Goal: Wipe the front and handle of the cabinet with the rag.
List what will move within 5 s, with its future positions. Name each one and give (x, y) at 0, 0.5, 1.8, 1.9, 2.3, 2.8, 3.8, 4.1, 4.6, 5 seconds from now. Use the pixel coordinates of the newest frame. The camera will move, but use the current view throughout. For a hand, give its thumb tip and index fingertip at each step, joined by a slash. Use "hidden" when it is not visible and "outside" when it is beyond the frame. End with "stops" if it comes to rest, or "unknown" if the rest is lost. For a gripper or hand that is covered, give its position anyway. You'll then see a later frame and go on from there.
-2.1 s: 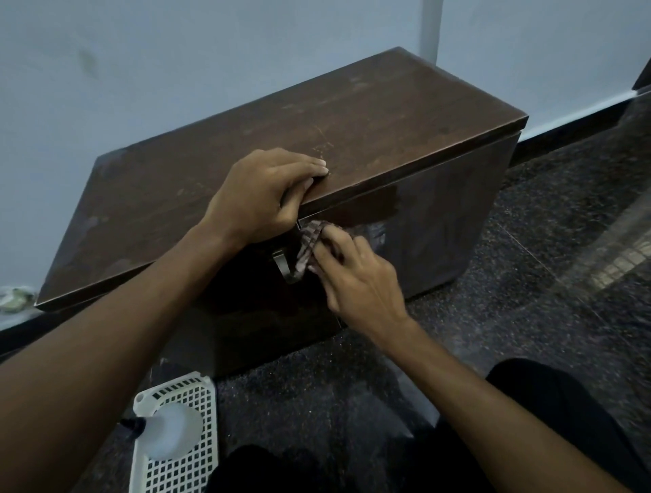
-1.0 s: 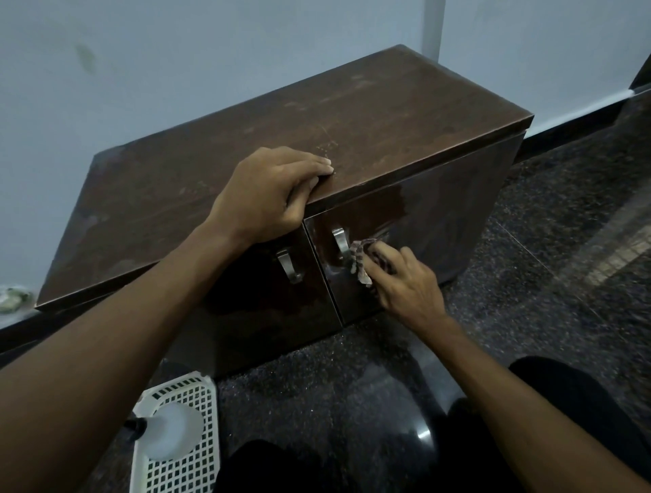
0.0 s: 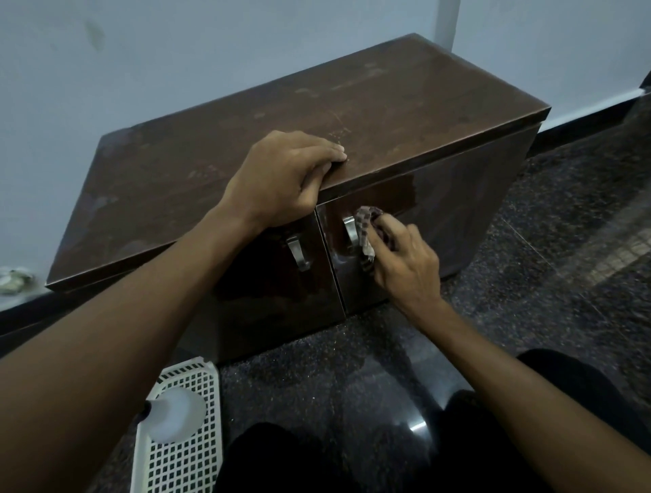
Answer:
checkered rag: (368, 234) (409, 226) (346, 281) (335, 288) (324, 263) (312, 235) (317, 275) (328, 275) (310, 284) (362, 278)
left hand: (323, 164)/(342, 157) (322, 165)/(341, 157) (322, 163)/(341, 157) (321, 164)/(340, 157) (339, 169)/(342, 156) (329, 154)/(340, 153) (320, 147)/(333, 148) (351, 200)/(340, 154) stops
right hand: (383, 244)/(368, 222) (406, 244)/(409, 224) (350, 296)/(348, 279) (342, 305)/(341, 287) (333, 281)/(329, 260) (319, 255)/(315, 237) (319, 301)/(318, 274) (327, 285)/(328, 266) (323, 264)/(320, 260) (358, 295)/(360, 278)

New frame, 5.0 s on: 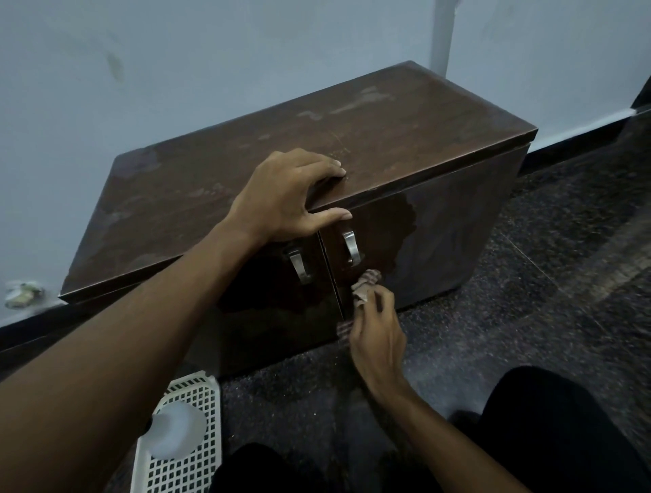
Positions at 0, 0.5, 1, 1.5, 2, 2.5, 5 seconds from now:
checkered rag: (362, 291) (373, 271) (368, 268) (350, 277) (353, 275) (348, 255) (244, 275)
left hand: (349, 214)/(340, 173) (350, 214)/(340, 174) (350, 213)/(340, 173) (349, 211)/(338, 173) (348, 211)/(339, 173) (350, 211)/(339, 173) (278, 161)/(285, 159)
right hand: (359, 308)/(361, 291) (389, 281)/(373, 259) (383, 282)/(370, 258) (359, 288)/(351, 262) (365, 288)/(359, 260) (364, 268)/(356, 237) (233, 286)/(242, 265)

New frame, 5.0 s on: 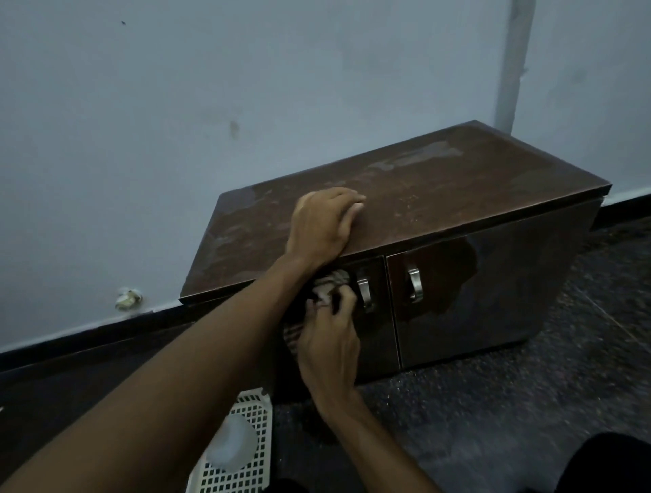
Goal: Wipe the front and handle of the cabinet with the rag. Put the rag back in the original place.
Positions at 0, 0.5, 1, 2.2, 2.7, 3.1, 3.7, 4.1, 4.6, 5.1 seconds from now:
checkered rag: (319, 297) (328, 295) (314, 304) (361, 338) (352, 330) (305, 418) (240, 455) (206, 492) outside outside
left hand: (356, 203)/(361, 202) (316, 230)/(315, 214) (324, 242)/(319, 231) (324, 240)/(317, 231) (325, 239)/(316, 234) (313, 236)/(307, 222) (258, 476)/(250, 440) outside/(210, 489) outside outside/(198, 490)
right hand: (310, 305)/(318, 289) (349, 273)/(345, 271) (320, 282)/(323, 278) (352, 351)/(358, 336) (345, 344)/(350, 327) (301, 382)/(301, 379) (239, 450)/(228, 425) (227, 474)/(201, 485) outside outside/(225, 480)

